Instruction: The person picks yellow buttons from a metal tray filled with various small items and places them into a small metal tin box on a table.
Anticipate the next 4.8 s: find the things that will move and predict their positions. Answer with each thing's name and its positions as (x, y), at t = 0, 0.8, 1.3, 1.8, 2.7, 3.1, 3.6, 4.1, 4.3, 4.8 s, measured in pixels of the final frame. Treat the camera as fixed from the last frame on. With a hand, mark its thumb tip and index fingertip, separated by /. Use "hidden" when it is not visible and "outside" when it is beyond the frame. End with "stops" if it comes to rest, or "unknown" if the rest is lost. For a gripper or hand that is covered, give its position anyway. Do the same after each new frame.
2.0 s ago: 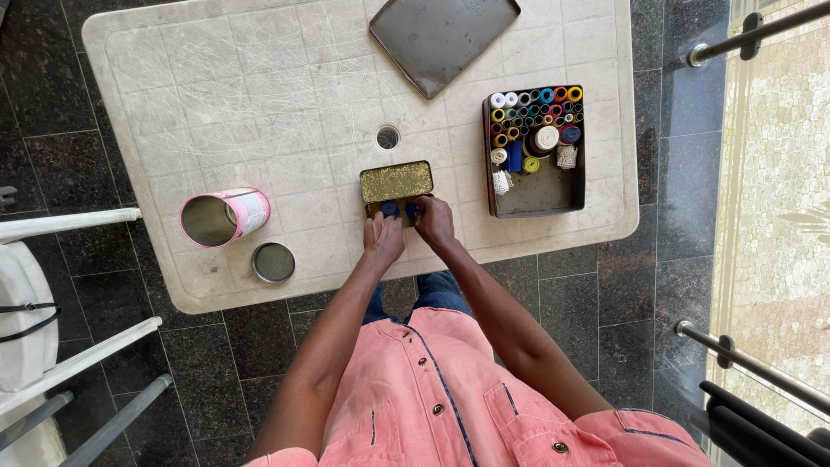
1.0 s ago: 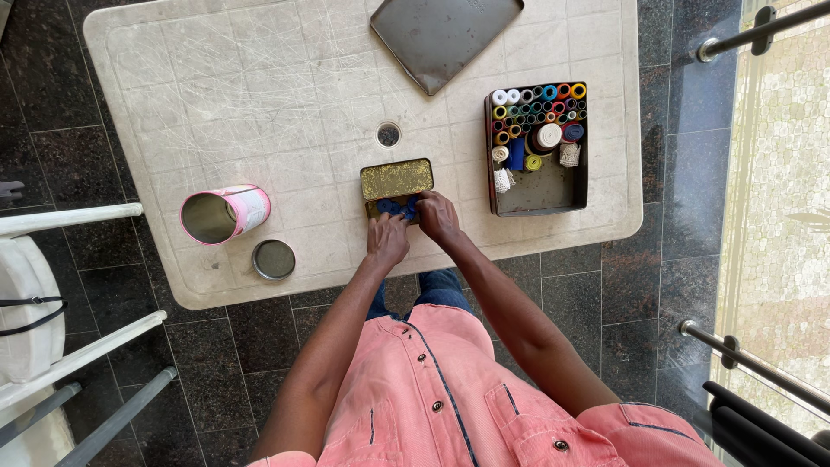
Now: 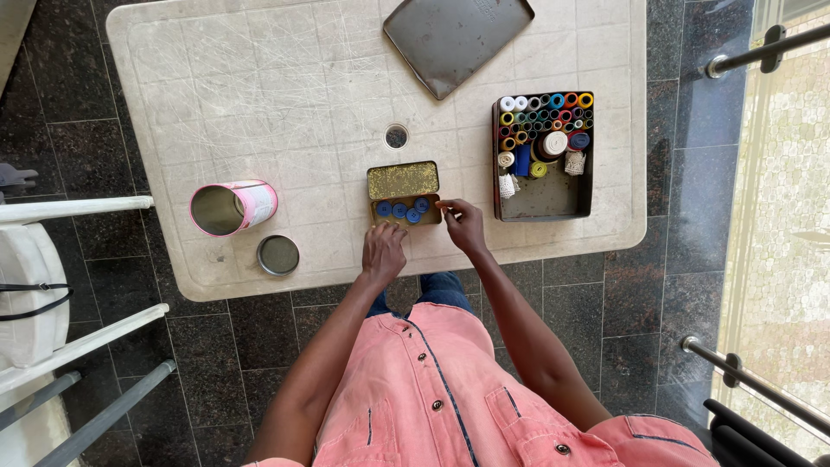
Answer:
left hand: (396, 241)/(403, 232) (349, 276)/(387, 250) outside/(233, 466) outside outside outside outside outside outside outside
right hand: (444, 212)/(437, 203) (452, 244)/(434, 225) (312, 441)/(280, 405) outside outside outside outside outside outside outside

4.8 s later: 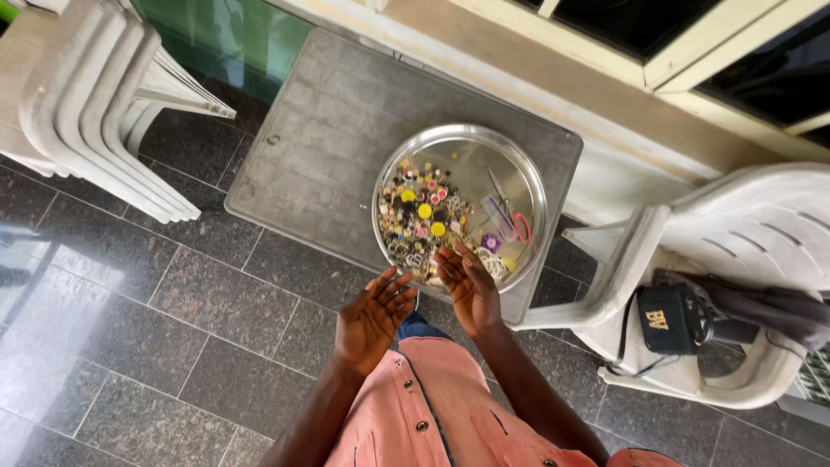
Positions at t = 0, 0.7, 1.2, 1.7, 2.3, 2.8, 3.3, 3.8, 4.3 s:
large yellow button: (437, 228) (439, 217) (440, 217) (432, 213) (445, 231) (495, 267) (504, 324) outside outside
left hand: (368, 284)/(394, 269) (383, 211)/(405, 206) (358, 194)/(380, 190) (382, 209)/(390, 208) (440, 235)/(435, 227) (453, 246)/(461, 246) (480, 280)/(494, 299) (530, 421)/(531, 444) outside
right hand: (470, 260)/(457, 240) (442, 213)/(447, 202) (433, 215)/(442, 208) (436, 212)/(437, 209) (452, 234)/(449, 224) (509, 273)/(502, 257) (524, 356)/(516, 322) outside outside

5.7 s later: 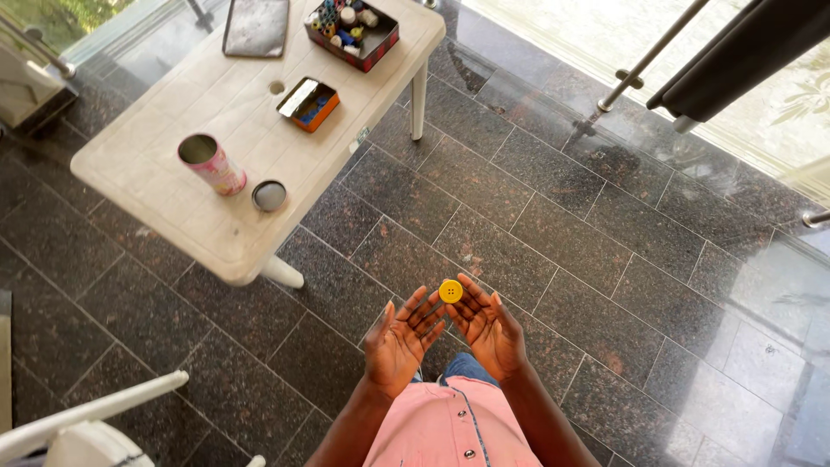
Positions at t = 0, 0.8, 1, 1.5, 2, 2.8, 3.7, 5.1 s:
large yellow button: (450, 291) (461, 249) (470, 221) (476, 180) (426, 155) (358, 139) (357, 151) (354, 182)
left hand: (387, 303)/(425, 289) (431, 217)/(466, 213) (448, 182)/(483, 181) (452, 113)/(483, 112) (378, 87)/(408, 81) (284, 68)/(304, 57) (283, 82)/(294, 81) (251, 60)/(255, 45)
right hand: (497, 292)/(461, 277) (530, 211)/(495, 203) (547, 171)/(510, 165) (546, 96)/(512, 99) (460, 52)/(432, 62) (331, 25)/(317, 41) (315, 79)/(313, 79) outside/(264, 8)

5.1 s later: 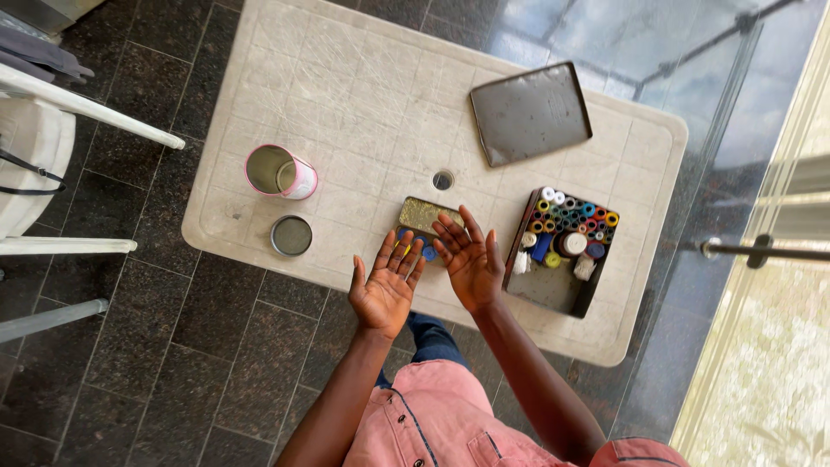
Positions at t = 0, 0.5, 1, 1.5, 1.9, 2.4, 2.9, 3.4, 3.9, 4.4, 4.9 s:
left hand: (353, 256)/(394, 231) (248, 386)/(290, 326) outside outside outside outside outside outside outside outside outside
right hand: (495, 229)/(461, 208) (426, 302)/(382, 272) (283, 465)/(242, 436) outside outside outside outside outside outside outside outside

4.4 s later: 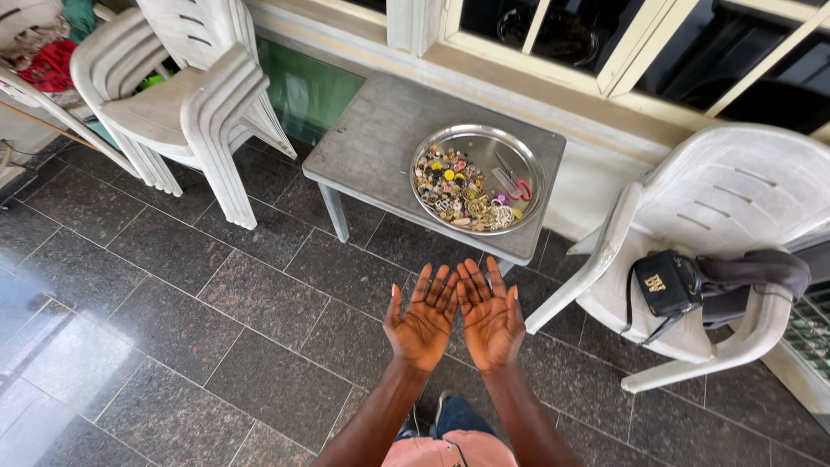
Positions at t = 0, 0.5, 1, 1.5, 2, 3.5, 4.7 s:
large yellow button: (449, 174) (449, 174) (449, 174) (449, 174) (449, 174) (479, 134) (573, 263)
left hand: (393, 286)/(430, 267) (408, 244)/(441, 234) (428, 205)/(456, 199) (429, 163)/(456, 160) (420, 129)/(446, 128) (437, 122)/(455, 128) (546, 229)/(561, 258)
right hand: (516, 288)/(487, 258) (512, 247)/(487, 229) (521, 200)/(497, 191) (512, 163)/(496, 160) (487, 155)/(488, 156) (489, 143)/(485, 143) (584, 309)/(580, 285)

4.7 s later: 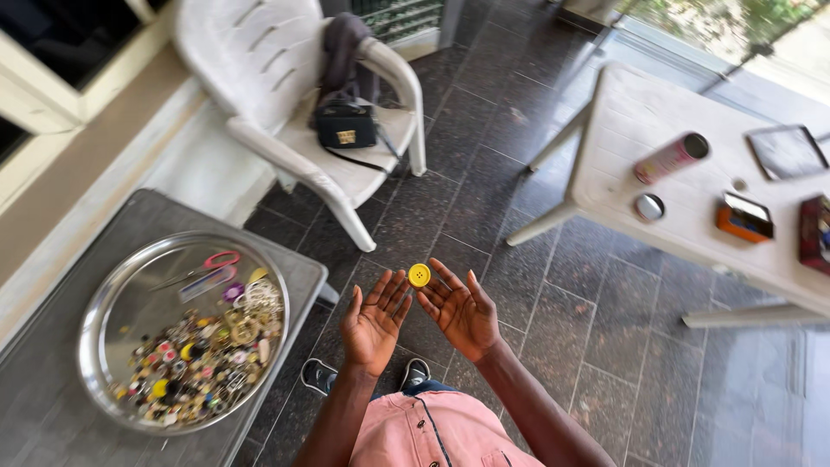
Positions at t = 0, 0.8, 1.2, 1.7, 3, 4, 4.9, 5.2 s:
large yellow button: (419, 275) (710, 285) (825, 311) outside outside outside (803, 163) (775, 177)
left hand: (353, 287)/(390, 271) (632, 236)/(667, 248) (757, 234)/(783, 263) outside outside outside (804, 139)/(801, 150) (775, 156)/(770, 167)
right hand: (472, 270)/(431, 260) (772, 329)/(724, 288) outside outside outside outside (818, 162)/(805, 160) (786, 173)/(778, 174)

